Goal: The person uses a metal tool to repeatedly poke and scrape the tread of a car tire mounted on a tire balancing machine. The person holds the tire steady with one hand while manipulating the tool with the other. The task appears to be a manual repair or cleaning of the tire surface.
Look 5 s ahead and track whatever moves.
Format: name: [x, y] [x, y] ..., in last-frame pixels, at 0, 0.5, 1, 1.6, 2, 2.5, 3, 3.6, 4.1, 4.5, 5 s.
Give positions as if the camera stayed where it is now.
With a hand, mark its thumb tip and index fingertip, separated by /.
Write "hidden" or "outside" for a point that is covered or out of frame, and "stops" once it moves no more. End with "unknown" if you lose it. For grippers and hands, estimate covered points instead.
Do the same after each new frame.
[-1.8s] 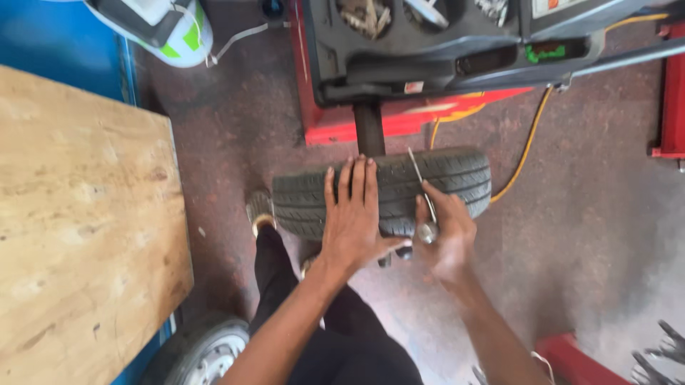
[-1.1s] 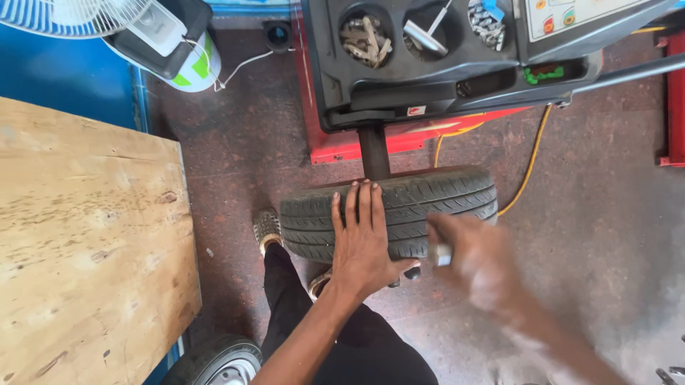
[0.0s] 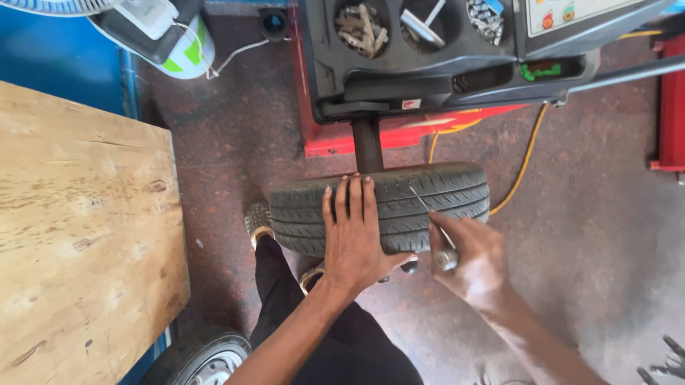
metal screwdriver-like tool: [437, 228] [437, 231] [427, 203] [441, 215] [425, 226] [454, 222] [429, 212] [441, 186] [409, 236] [430, 228] [418, 195]
left hand: [412, 259]/[364, 178] [404, 257]/[357, 175] [415, 258]/[366, 177] [413, 258]/[367, 178] [411, 256]/[367, 178] [412, 259]/[369, 176] [407, 256]/[367, 178] [409, 255]/[358, 174] [398, 264]/[353, 182] [390, 258]/[347, 179] [395, 263]/[359, 181]
right hand: [433, 227]/[432, 211] [431, 232]/[434, 216] [424, 202]/[427, 186] [460, 234]/[440, 208] [422, 228]/[423, 211] [447, 225]/[446, 205] [425, 214]/[430, 202] [445, 199]/[436, 193] [407, 240]/[411, 218] [424, 233]/[428, 211] [417, 217]/[421, 186]

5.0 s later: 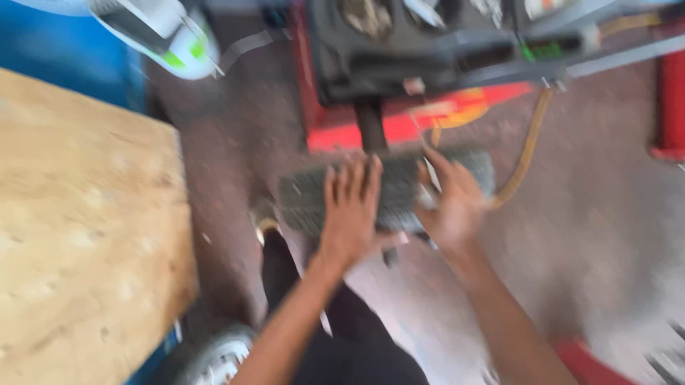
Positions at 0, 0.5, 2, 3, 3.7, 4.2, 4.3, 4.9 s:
metal screwdriver-like tool: [428, 171] [438, 198] [416, 202] [454, 187] [445, 200] [468, 185] [474, 173] [454, 215]
left hand: [404, 242]/[371, 158] [406, 241]/[357, 159] [402, 237]/[364, 157] [398, 238]/[349, 156] [417, 234]/[365, 154] stops
right hand: [427, 194]/[432, 161] [433, 202]/[437, 186] [415, 202]/[420, 189] [447, 193]/[446, 184] [440, 201]/[445, 186] [462, 190]/[456, 179] [467, 184]/[456, 175] [449, 217]/[453, 201]

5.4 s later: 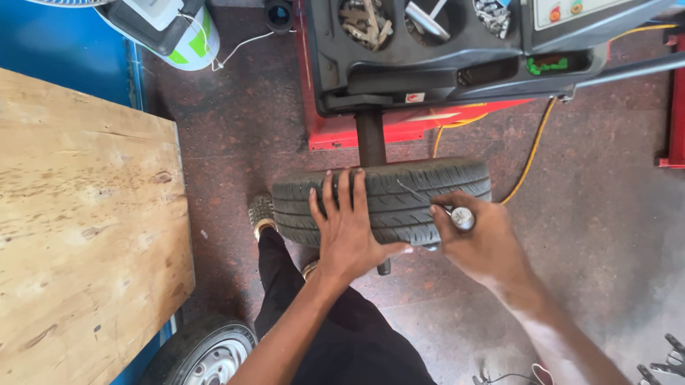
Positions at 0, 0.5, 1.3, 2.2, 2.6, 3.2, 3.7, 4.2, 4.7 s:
metal screwdriver-like tool: [441, 206] [409, 208] [430, 210] [429, 213] [454, 222] [438, 198] [430, 213] [446, 208] [445, 209]
left hand: [409, 251]/[356, 171] [405, 219]/[358, 168] [401, 251]/[346, 176] [402, 251]/[364, 173] [398, 248]/[357, 168] [384, 250]/[359, 214] [404, 252]/[383, 218] [400, 251]/[388, 213] [395, 248]/[386, 206]
right hand: [433, 213]/[431, 203] [409, 211]/[414, 197] [427, 218]/[428, 204] [422, 217]/[423, 203] [450, 224]/[450, 211] [435, 206]/[420, 194] [432, 219]/[424, 207] [449, 217]/[441, 201] [442, 211]/[444, 199]

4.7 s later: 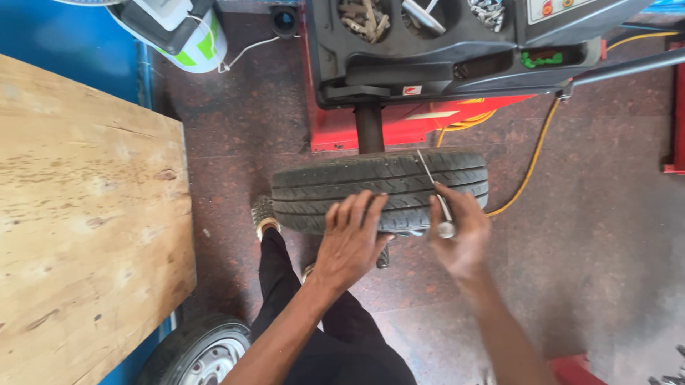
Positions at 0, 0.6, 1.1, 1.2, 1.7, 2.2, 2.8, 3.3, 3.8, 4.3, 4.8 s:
metal screwdriver-like tool: [439, 198] [439, 211] [427, 206] [412, 211] [460, 218] [469, 219] [437, 218] [438, 226] [442, 212] [440, 246] [433, 241]
left hand: [390, 240]/[382, 196] [387, 247]/[350, 181] [390, 245]/[350, 166] [387, 246]/[345, 169] [382, 243]/[341, 163] [379, 245]/[339, 163] [377, 243]/[337, 163] [394, 240]/[356, 160] [397, 235]/[360, 154] [395, 236]/[360, 155] [390, 233]/[354, 153]
right hand: [436, 200]/[438, 188] [435, 214]/[435, 199] [426, 214]/[424, 196] [406, 219]/[411, 193] [459, 227]/[453, 215] [460, 222]/[451, 207] [436, 218]/[434, 205] [437, 230]/[434, 214] [436, 208]/[427, 202] [436, 247]/[435, 233] [435, 241]/[430, 230]

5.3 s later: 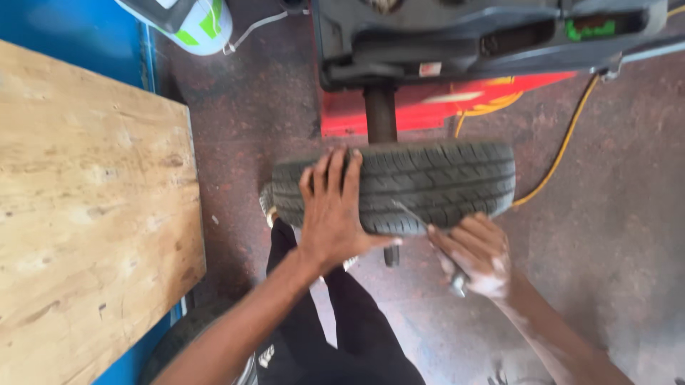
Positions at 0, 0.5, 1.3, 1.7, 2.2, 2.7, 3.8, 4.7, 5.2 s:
metal screwdriver-like tool: [439, 244] [463, 261] [440, 267] [533, 287] [446, 252] [454, 255] [452, 241] [477, 219] [472, 212]
left hand: [399, 244]/[354, 153] [388, 245]/[348, 152] [382, 243]/[333, 154] [478, 329]/[511, 301] [366, 240]/[321, 145] [378, 244]/[336, 151] [389, 239]/[347, 149] [403, 240]/[359, 147] [405, 242]/[359, 145]
right hand: [432, 247]/[431, 228] [458, 263]/[457, 249] [437, 267]/[440, 256] [522, 281]/[536, 264] [439, 257]/[439, 244] [456, 255]/[452, 248] [450, 245]/[445, 228] [468, 219]/[465, 210] [471, 217]/[471, 201]

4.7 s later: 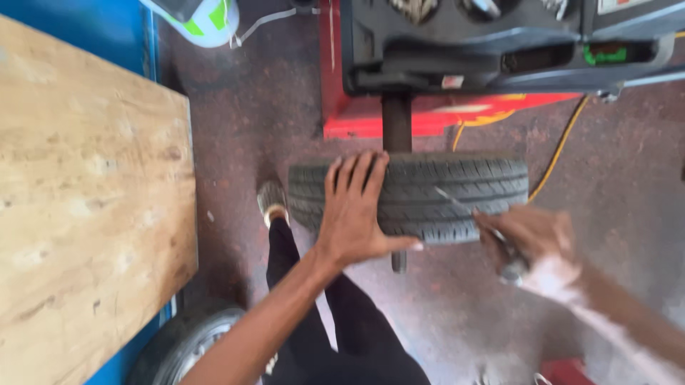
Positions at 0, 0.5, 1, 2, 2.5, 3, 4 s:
metal screwdriver-like tool: [490, 230] [489, 223] [476, 222] [466, 205] [482, 206] [460, 229] [441, 220]
left hand: [418, 248]/[381, 153] [419, 250]/[380, 152] [418, 253]/[381, 158] [425, 246]/[385, 155] [430, 248]/[392, 156] [433, 255]/[396, 163] [432, 245]/[401, 154]
right hand: [481, 230]/[479, 221] [487, 228]/[489, 213] [480, 227]/[477, 207] [456, 208]/[461, 191] [480, 216]/[465, 197] [459, 229]/[460, 202] [441, 229]/[450, 210]

